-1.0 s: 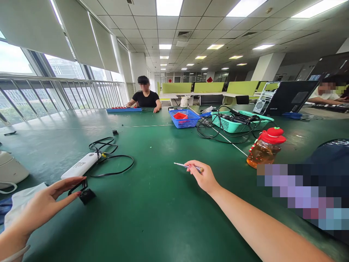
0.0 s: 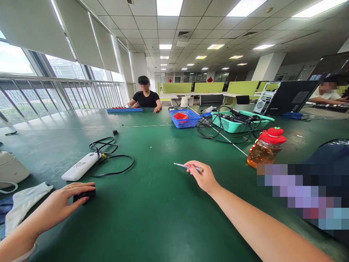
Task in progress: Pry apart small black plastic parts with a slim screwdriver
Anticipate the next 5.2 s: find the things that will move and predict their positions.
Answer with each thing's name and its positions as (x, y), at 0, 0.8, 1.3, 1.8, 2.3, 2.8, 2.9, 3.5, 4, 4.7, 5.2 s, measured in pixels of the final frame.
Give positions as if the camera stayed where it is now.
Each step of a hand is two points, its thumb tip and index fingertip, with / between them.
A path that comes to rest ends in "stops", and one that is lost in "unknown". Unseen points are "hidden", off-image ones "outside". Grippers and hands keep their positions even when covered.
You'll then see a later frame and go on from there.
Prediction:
slim screwdriver: (189, 167) (189, 167) (188, 167) (186, 171) (190, 180) (183, 182) (181, 183) (179, 187) (179, 189) (177, 192) (182, 181)
small black plastic housing: (87, 194) (85, 193) (87, 193) (128, 185) (171, 170) stops
left hand: (90, 198)/(95, 189) (90, 195)/(94, 184) (89, 198)/(93, 186) (129, 189)/(132, 179) (171, 171)/(176, 166) (169, 175)/(173, 166) stops
right hand: (189, 165)/(184, 168) (189, 165)/(184, 168) (189, 165)/(184, 168) (186, 171)/(181, 173) (188, 178)/(187, 183) (182, 182)/(178, 185) (180, 183)/(178, 187) (177, 189)/(177, 191) (178, 191)/(178, 194) (179, 195)/(176, 195) (179, 180)/(179, 182)

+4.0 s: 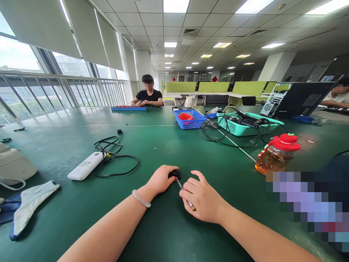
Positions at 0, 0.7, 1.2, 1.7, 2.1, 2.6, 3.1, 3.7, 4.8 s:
slim screwdriver: (185, 194) (183, 196) (189, 186) (192, 178) (191, 179) (191, 179) (192, 179) (193, 178) (195, 175)
right hand: (185, 196)/(185, 199) (185, 199)/(182, 200) (186, 185)/(185, 187) (188, 178)/(187, 179) (188, 178)/(187, 179) (189, 178)/(187, 179) (190, 177)/(188, 179) (191, 177)/(189, 179) (194, 173)/(191, 176)

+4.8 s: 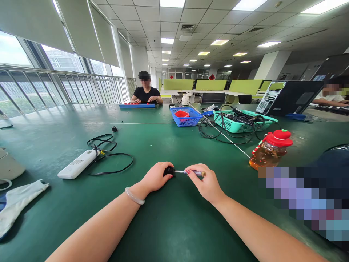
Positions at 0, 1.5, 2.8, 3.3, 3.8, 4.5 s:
slim screwdriver: (190, 172) (179, 189) (185, 178) (190, 174) (190, 177) (192, 174)
right hand: (188, 170)/(185, 173) (180, 189)/(175, 189) (184, 177)/(181, 178) (189, 170)/(187, 175) (188, 174)/(186, 179) (192, 170)/(190, 178)

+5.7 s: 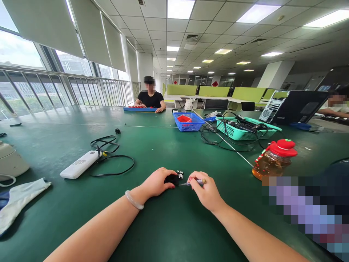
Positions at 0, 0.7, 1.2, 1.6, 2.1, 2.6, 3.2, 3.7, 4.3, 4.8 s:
slim screwdriver: (193, 183) (190, 184) (188, 187) (186, 187) (185, 190) (184, 184) (189, 181) (189, 179) (186, 180) (190, 173)
left hand: (174, 187)/(177, 175) (174, 187)/(177, 175) (175, 189)/(178, 175) (175, 187)/(178, 174) (176, 187)/(178, 174) (175, 188)/(178, 174) (175, 187)/(178, 175) (175, 187)/(178, 176) (175, 187)/(179, 177) (169, 171)/(175, 165)
right hand: (192, 177)/(191, 187) (188, 180)/(188, 187) (186, 185)/(184, 189) (183, 186)/(186, 189) (185, 189)/(177, 187) (187, 185)/(181, 183) (193, 181)/(189, 175) (192, 179)/(188, 174) (188, 181)/(184, 177) (195, 177)/(189, 172)

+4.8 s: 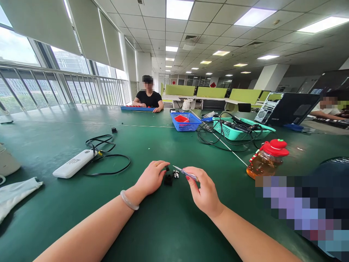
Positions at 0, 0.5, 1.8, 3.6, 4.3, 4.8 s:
slim screwdriver: (185, 172) (190, 170) (193, 179) stops
small black plastic housing: (168, 180) (168, 180) (164, 188) (69, 199) stops
thin black plastic cover: (167, 169) hidden hidden (51, 203) (54, 203) (55, 204)
left hand: (164, 171)/(171, 165) (166, 171)/(165, 174) (166, 191)/(167, 187) (53, 194)/(58, 184) (65, 200)/(74, 191) (69, 205)/(71, 188)
right hand: (190, 177)/(184, 172) (192, 170)/(189, 166) stops

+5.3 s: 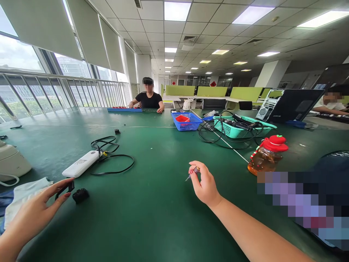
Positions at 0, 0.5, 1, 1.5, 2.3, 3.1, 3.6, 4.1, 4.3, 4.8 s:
thin black plastic cover: (65, 189) hidden hidden hidden (74, 194) (72, 195) (72, 196) (73, 196) (72, 196) hidden
left hand: (68, 193)/(71, 179) (84, 199)/(92, 186) (85, 196)/(91, 184) (86, 197)/(91, 185) (84, 194)/(88, 184) (84, 193)/(84, 184) (83, 195)/(87, 184) stops

